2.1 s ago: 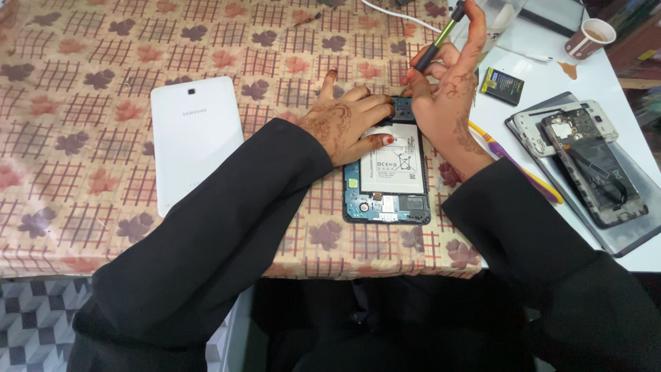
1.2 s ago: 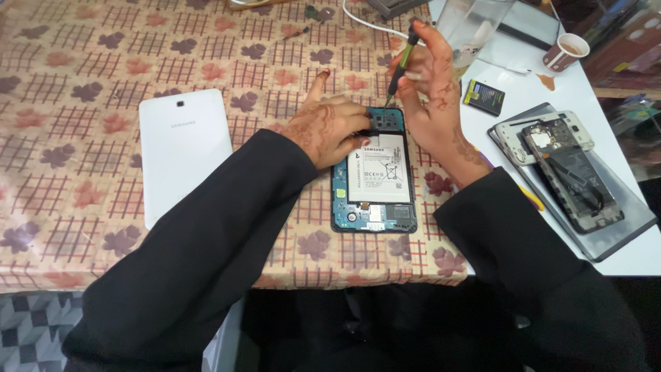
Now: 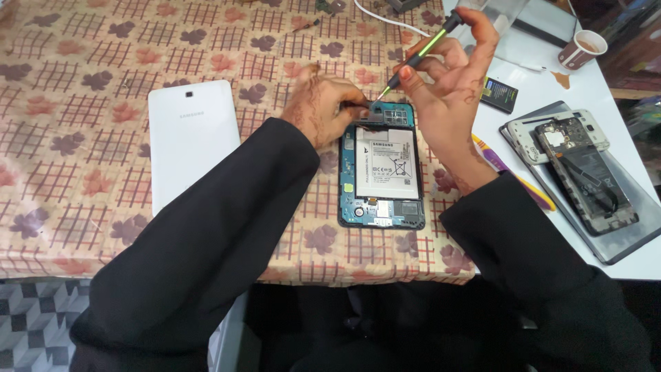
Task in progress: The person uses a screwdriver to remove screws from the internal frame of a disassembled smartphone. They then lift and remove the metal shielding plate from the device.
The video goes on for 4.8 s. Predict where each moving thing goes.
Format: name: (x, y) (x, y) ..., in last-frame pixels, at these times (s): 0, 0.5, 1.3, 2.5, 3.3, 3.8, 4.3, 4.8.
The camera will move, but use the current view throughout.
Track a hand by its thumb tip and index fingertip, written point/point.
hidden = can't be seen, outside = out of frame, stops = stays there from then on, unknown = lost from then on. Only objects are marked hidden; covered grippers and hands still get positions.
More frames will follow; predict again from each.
black and green screwdriver: (416, 58) (420, 57) (418, 58) (422, 60) (434, 60) (443, 59) (468, 77) (466, 83)
left hand: (363, 113)/(360, 111) (296, 96)/(305, 94) (302, 95)/(306, 91) (308, 96)/(316, 86) (374, 167)/(372, 107) (371, 163)/(379, 112) (371, 164)/(381, 116) (370, 165)/(380, 106)
right hand: (404, 73)/(463, 22) (413, 69)/(437, 22) (409, 71)/(433, 23) (424, 66)/(459, 14) (430, 65)/(467, 13) (431, 67)/(471, 17) (452, 82)/(503, 53) (454, 83)/(505, 54)

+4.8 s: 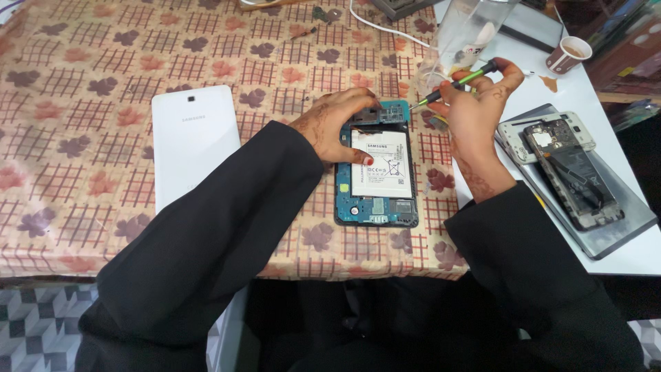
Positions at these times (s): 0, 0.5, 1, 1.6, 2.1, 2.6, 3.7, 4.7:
black and green screwdriver: (456, 85) (468, 70) (409, 105) (418, 143) (418, 143) (418, 143) (418, 143) hidden
blue C-shaped circuit board: (344, 167) (338, 160) (327, 162) (328, 163) (336, 162) (342, 158) (339, 165) (344, 162)
left hand: (368, 165)/(377, 108) (352, 131)/(365, 75) (343, 123)/(354, 72) (346, 127)/(353, 74) (355, 122)/(362, 86) (358, 103)/(364, 91) (363, 111)/(368, 99) (367, 99)/(369, 98)
right hand: (448, 87)/(495, 59) (450, 73)/(502, 36) (403, 114)/(405, 95) (419, 90)/(422, 67) (420, 86)/(419, 70) (403, 88)/(397, 83) (386, 117)/(385, 119) (393, 105)/(383, 135)

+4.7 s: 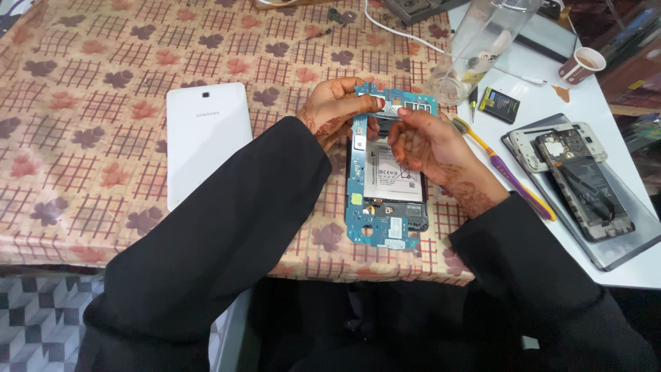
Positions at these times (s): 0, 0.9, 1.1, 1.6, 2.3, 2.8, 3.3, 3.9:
blue C-shaped circuit board: (357, 164) (362, 173) (361, 172) (370, 169) (369, 174) (365, 168) stops
left hand: (381, 103)/(382, 101) (383, 109)/(385, 124) (386, 107)/(388, 122) (385, 105)/(379, 123) stops
right hand: (406, 109)/(395, 138) (401, 114)/(395, 123) (401, 114)/(399, 127) (409, 97)/(404, 127) (401, 101)/(399, 124) (406, 110)/(400, 134) (403, 111)/(404, 133) (407, 113)/(407, 127)

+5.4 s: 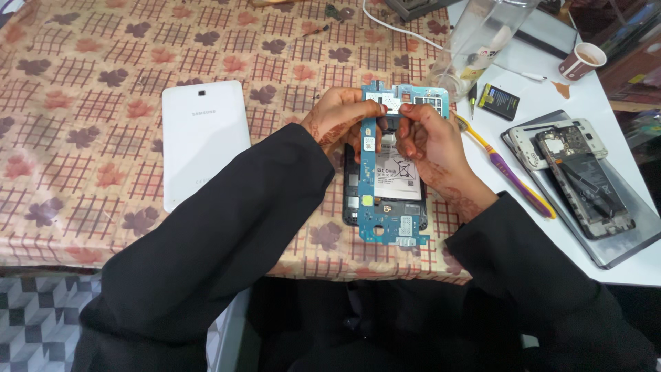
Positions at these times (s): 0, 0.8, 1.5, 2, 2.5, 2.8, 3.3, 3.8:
blue C-shaped circuit board: (368, 163) (368, 162) (373, 161) (370, 165) (364, 165) (363, 162) (361, 125) (371, 96)
left hand: (379, 106)/(382, 115) (378, 99)/(386, 111) (376, 91)/(388, 112) (385, 107)/(390, 120) (385, 107)/(386, 120) (388, 111)/(388, 122) (365, 80)/(371, 96) (357, 77)/(361, 68)
right hand: (411, 108)/(407, 116) (409, 108)/(412, 120) (411, 105)/(415, 126) (405, 109)/(397, 123) (407, 107)/(399, 121) (409, 103)/(402, 122) (456, 82)/(429, 99) (458, 21)/outside

